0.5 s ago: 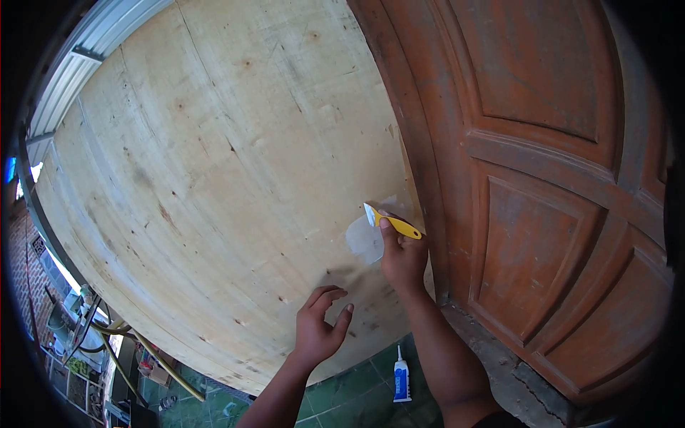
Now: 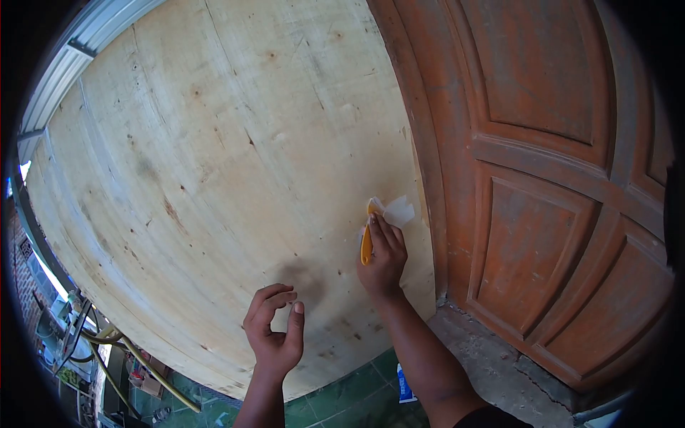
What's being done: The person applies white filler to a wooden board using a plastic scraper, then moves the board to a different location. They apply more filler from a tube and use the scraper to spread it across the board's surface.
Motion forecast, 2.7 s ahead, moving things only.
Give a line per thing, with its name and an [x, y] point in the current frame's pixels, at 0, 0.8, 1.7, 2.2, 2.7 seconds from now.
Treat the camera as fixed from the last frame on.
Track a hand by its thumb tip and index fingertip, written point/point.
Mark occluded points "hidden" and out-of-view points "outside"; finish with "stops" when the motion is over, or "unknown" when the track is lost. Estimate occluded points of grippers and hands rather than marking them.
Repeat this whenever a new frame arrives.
yellow plastic scraper: [368, 232] [347, 267] [393, 224] [362, 243] [307, 276]
left hand: [298, 304]/[295, 297] [296, 299]/[291, 291] [314, 306]/[293, 272] [307, 309]/[285, 279] [290, 313]/[268, 289]
right hand: [366, 235]/[370, 217] [345, 266]/[346, 254] [387, 225]/[391, 211] [352, 245]/[355, 228] [313, 271]/[313, 254]

